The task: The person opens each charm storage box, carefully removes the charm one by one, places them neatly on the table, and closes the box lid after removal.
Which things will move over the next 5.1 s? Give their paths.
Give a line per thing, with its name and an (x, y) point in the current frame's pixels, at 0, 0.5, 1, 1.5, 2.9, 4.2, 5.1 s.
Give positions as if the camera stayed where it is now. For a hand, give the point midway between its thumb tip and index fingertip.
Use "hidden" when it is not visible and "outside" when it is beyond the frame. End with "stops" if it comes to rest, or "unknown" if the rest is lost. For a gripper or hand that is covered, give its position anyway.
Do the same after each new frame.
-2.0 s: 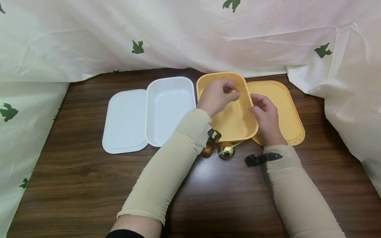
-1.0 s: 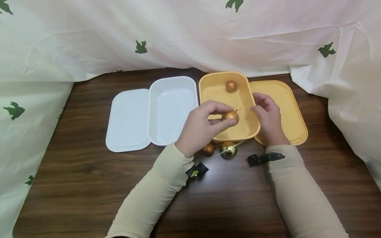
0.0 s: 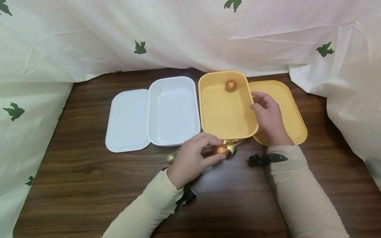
orange glitter ball ornament: (222, 151) (210, 160) (209, 164) (210, 163) stops
left hand: (227, 153) (216, 165) (216, 169) (217, 168) (220, 120) (231, 73) (234, 77)

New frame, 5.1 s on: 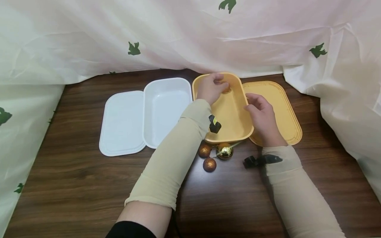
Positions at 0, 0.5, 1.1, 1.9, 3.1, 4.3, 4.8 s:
orange glitter ball ornament: (226, 88) (227, 89) (230, 96) (232, 95) (230, 105) (201, 150) (196, 159)
left hand: (229, 78) (230, 81) (236, 91) (238, 95) (236, 104) (203, 155) (198, 163)

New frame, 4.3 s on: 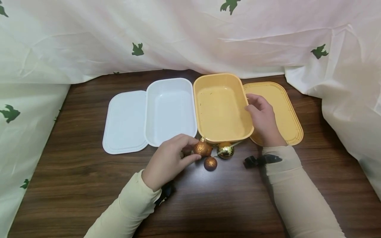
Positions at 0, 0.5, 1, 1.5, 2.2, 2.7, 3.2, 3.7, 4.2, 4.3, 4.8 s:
orange glitter ball ornament: (202, 149) (197, 157) (196, 160) (198, 160) (198, 159) (194, 157) stops
left hand: (203, 153) (198, 162) (199, 165) (201, 165) (199, 164) (195, 156) (164, 128) (126, 106) (103, 112) (102, 115) (103, 128)

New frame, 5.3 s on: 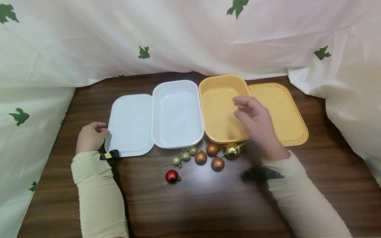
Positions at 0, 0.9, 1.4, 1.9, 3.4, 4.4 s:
white box lid: (130, 125) (122, 124) (116, 124) (113, 129) (87, 118) (137, 107)
left hand: (107, 129) (102, 119) (107, 116) (113, 114) (127, 115) (137, 113)
right hand: (239, 106) (175, 119) (135, 122) (110, 113) (113, 101) (164, 93)

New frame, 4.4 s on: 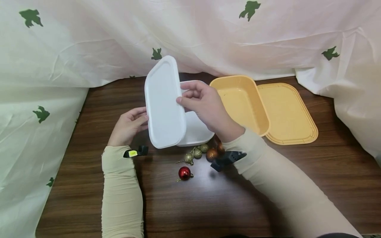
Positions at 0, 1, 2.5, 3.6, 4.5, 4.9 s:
white box lid: (165, 102) (186, 109) stops
left hand: (151, 112) (163, 111) (165, 112) (163, 112) (174, 109) (182, 111)
right hand: (180, 92) (211, 102) (214, 111) (215, 107) (242, 107) (263, 106)

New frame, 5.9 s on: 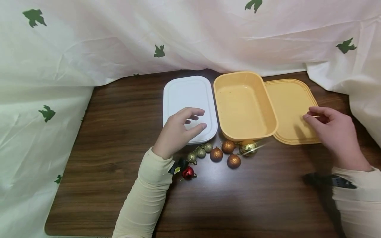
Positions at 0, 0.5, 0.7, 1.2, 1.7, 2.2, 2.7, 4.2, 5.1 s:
yellow box lid: (293, 111) (296, 113) (297, 113) (296, 113) (299, 112) (305, 108) (314, 106) (289, 88) (266, 104)
left hand: (207, 119) (213, 121) (215, 123) (230, 133) (237, 134) (238, 137) (241, 137) (254, 129) (250, 118)
right hand: (314, 112) (332, 121) (336, 123) (339, 130) (343, 128) (346, 120) (359, 111) (292, 112) (270, 118)

